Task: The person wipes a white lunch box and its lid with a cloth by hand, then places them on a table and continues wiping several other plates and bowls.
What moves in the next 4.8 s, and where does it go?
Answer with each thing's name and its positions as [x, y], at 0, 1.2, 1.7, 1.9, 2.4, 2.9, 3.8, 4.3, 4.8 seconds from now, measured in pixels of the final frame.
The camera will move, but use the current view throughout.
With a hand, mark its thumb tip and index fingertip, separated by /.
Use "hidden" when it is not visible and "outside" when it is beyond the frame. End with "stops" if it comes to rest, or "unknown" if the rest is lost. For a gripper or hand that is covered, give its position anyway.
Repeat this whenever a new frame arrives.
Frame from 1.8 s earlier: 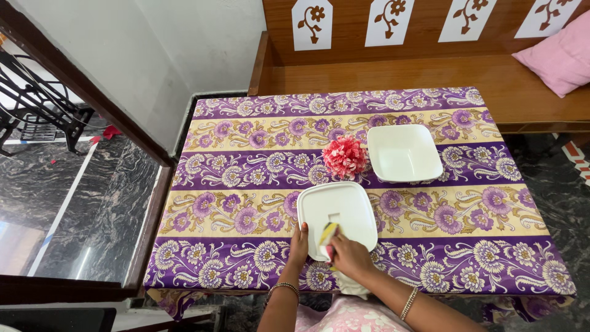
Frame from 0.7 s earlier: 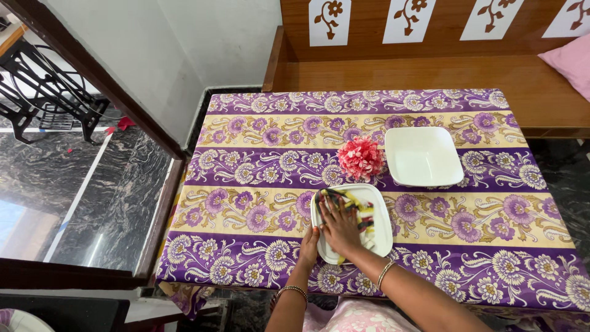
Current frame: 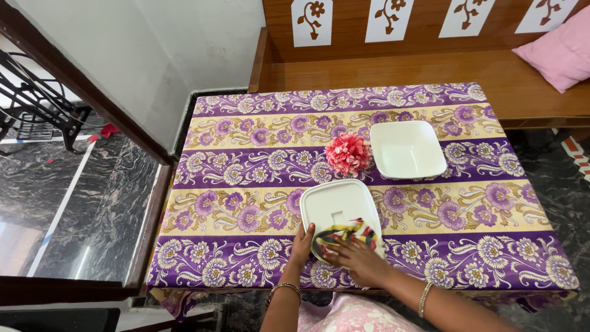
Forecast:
multicolored striped cloth: [346, 238] [357, 194] [371, 233] [352, 239] [372, 226] [369, 230] [350, 260] [340, 251] [368, 238]
right hand: [353, 266]/[323, 255] [342, 217]/[337, 197] [358, 247]/[354, 235] [346, 249]/[341, 238] [341, 232]/[336, 218] [348, 232]/[341, 227] [342, 233]/[343, 222] [342, 224]/[336, 230] [349, 234]/[344, 227]

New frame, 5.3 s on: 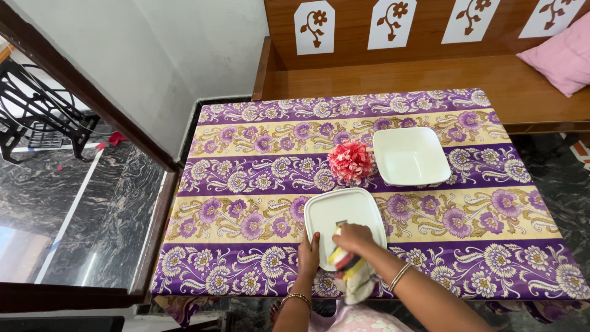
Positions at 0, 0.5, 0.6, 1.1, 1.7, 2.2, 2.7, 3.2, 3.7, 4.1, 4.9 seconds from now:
multicolored striped cloth: [351, 268] [366, 265] [377, 247] [355, 267] [352, 230] [375, 236] [354, 277] [348, 240] [373, 249] [386, 221] [383, 252]
right hand: [338, 238]/[346, 236] [348, 241]/[342, 230] [352, 241]/[348, 235] [343, 237]/[351, 234] [331, 231]/[328, 211] [360, 226]/[357, 208] [341, 261]/[330, 254] [318, 253]/[318, 226] [351, 268]/[343, 242] [398, 233]/[378, 228] [393, 257]/[377, 238]

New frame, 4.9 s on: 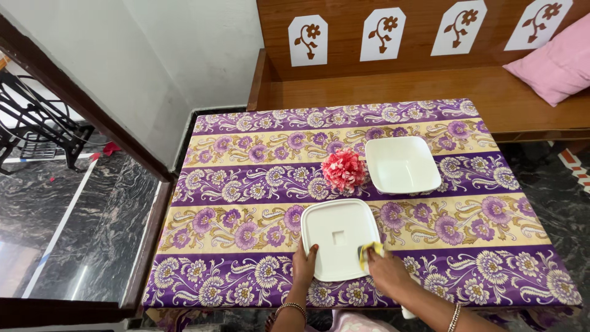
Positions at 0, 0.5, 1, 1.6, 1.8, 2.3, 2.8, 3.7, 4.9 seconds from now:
multicolored striped cloth: [376, 260] [357, 246] [378, 256] [385, 244] [384, 250] [383, 250] [382, 255] [378, 256] [360, 258]
right hand: [386, 265]/[370, 246] [351, 249]/[343, 230] [353, 259]/[341, 241] [355, 244]/[344, 242] [351, 250]/[341, 239] [353, 246]/[339, 240] [349, 253]/[344, 244] [350, 250]/[339, 236] [324, 271]/[323, 239]

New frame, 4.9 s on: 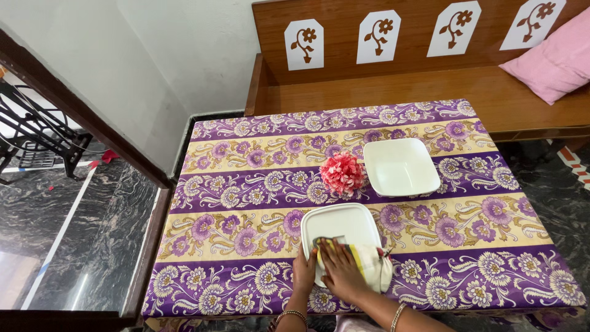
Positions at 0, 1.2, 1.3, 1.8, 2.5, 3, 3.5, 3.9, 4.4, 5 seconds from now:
multicolored striped cloth: [360, 262] [372, 236] [378, 237] [388, 265] [375, 255] [385, 254] [374, 267] [355, 237] [369, 231] [350, 254]
right hand: [325, 276]/[323, 243] [334, 237]/[323, 220] [343, 237]/[335, 218] [367, 267]/[348, 247] [344, 259]/[346, 242] [355, 255]/[345, 245] [343, 260]/[345, 246] [336, 241]/[332, 212] [360, 238]/[355, 216] [334, 259]/[324, 245]

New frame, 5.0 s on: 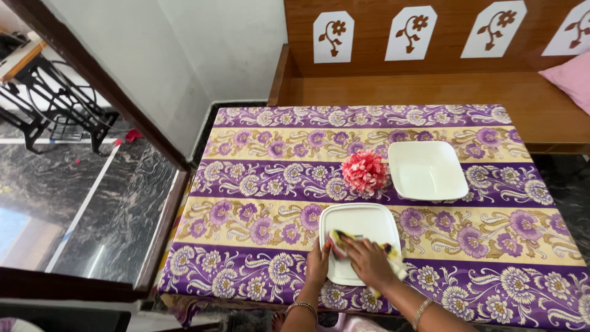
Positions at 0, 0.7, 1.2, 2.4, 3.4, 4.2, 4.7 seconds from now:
multicolored striped cloth: [366, 254] [362, 269] [405, 256] [381, 265] [352, 261] [381, 222] [370, 230]
right hand: [349, 258]/[340, 242] [345, 294]/[332, 266] [394, 256]/[379, 258] [370, 260]/[366, 238] [328, 272]/[329, 243] [386, 229]/[376, 214] [363, 236]/[361, 218]

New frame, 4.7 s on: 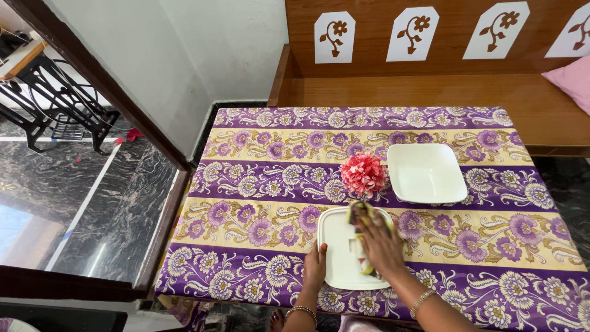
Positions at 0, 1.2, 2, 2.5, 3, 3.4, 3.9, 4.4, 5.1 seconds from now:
white square lid with purple pattern: [356, 246] [358, 248] [369, 249] [374, 252] [349, 242] [351, 244] stops
multicolored striped cloth: [368, 231] [354, 273] [402, 262] [402, 215] [367, 234] [370, 236] [362, 271] [326, 230] [353, 270]
left hand: [325, 244]/[320, 239] [321, 243]/[323, 241] [321, 230]/[334, 243] [338, 239]/[343, 243] [313, 231]/[312, 228] [318, 238]/[312, 228] [326, 282]/[314, 233] stops
right hand: [361, 237]/[359, 218] [352, 304]/[345, 273] [408, 261]/[409, 248] [419, 206]/[413, 209] [365, 248]/[362, 235] [363, 254]/[366, 232] [359, 294]/[352, 267] [315, 231]/[323, 210] [350, 281]/[342, 261]

